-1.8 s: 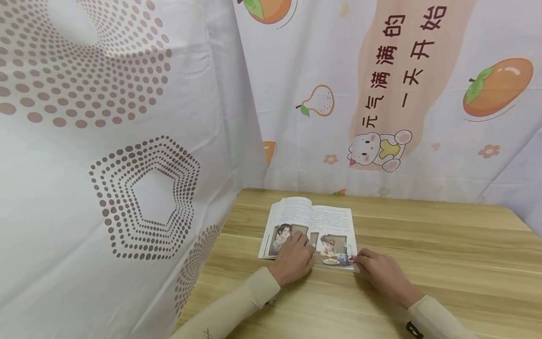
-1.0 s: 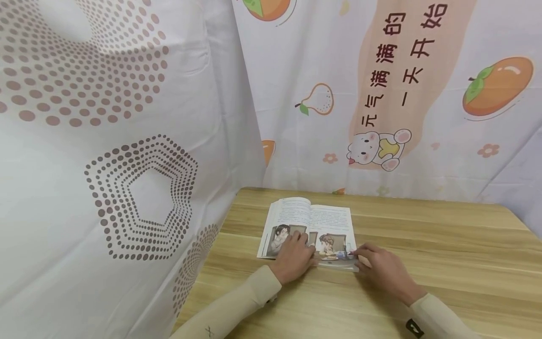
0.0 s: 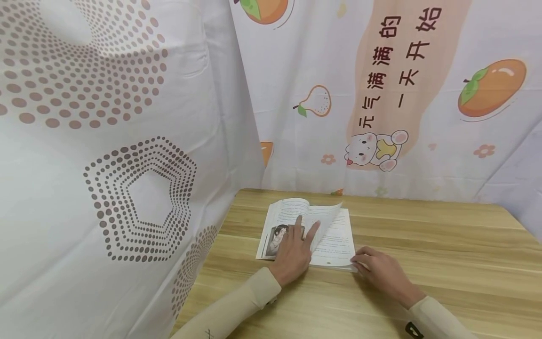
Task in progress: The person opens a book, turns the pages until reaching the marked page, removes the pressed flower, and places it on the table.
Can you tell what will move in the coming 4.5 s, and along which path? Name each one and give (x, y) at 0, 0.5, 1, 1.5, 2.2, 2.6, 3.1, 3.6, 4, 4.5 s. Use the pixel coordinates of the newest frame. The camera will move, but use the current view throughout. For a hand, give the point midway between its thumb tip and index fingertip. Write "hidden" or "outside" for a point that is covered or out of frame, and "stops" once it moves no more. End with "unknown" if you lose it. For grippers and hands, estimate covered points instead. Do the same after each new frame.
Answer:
left hand: (312, 236) (306, 255) (308, 259) (313, 263) (310, 237) (305, 239) (311, 257) (317, 262) (315, 256) (310, 232)

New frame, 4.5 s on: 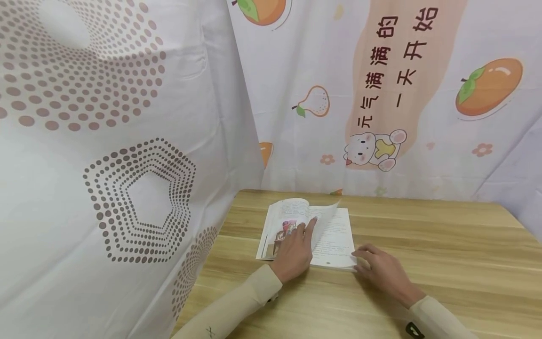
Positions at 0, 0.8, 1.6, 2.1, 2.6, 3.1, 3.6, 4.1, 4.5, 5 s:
left hand: (309, 232) (306, 250) (313, 263) (311, 256) (308, 232) (304, 246) (306, 251) (312, 264) (311, 264) (307, 235)

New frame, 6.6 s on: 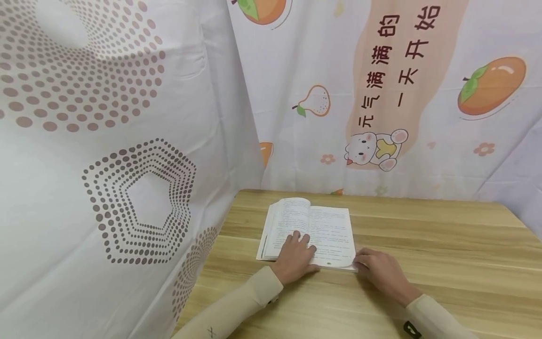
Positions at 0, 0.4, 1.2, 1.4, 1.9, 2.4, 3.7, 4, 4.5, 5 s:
left hand: (314, 265) (315, 263) (309, 233) (307, 242) (303, 247) (305, 244) (301, 249) stops
right hand: (355, 268) (356, 265) (353, 270) (351, 270) (348, 265) (337, 250) (334, 245) stops

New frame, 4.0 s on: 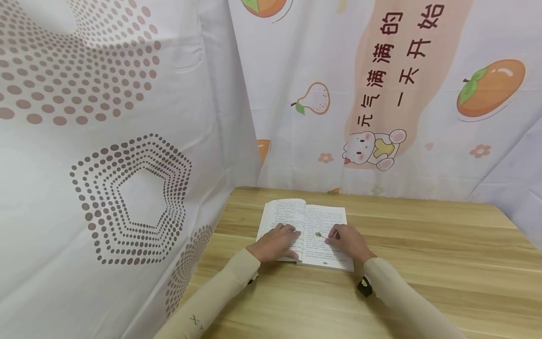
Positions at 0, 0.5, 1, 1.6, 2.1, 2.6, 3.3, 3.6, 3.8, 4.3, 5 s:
small pressed flower: (320, 235) (321, 235) (323, 233) (325, 232) (327, 230) (329, 230) (337, 229) (339, 229) (342, 229) (352, 229) (361, 230)
right hand: (329, 243) (329, 243) (331, 243) (332, 243) (335, 242) (338, 242) (345, 241) (349, 241) (352, 240) (361, 241) (369, 243)

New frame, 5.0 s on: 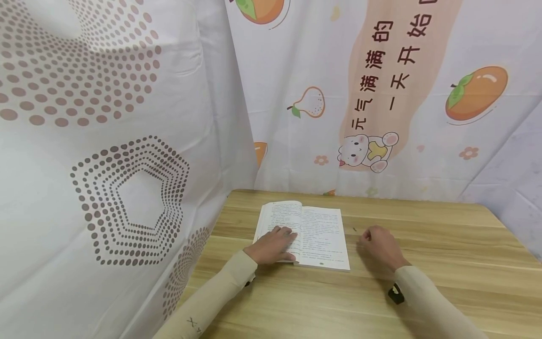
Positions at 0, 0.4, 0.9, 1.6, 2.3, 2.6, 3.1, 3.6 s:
small pressed flower: (356, 231) (363, 233) (373, 234) (372, 242) stops
left hand: (295, 249) (295, 249) (295, 249) (295, 249) (294, 253) (285, 251) (273, 248) (281, 230)
right hand: (363, 244) (371, 247) (384, 250) (386, 254) (359, 257) (347, 270) stops

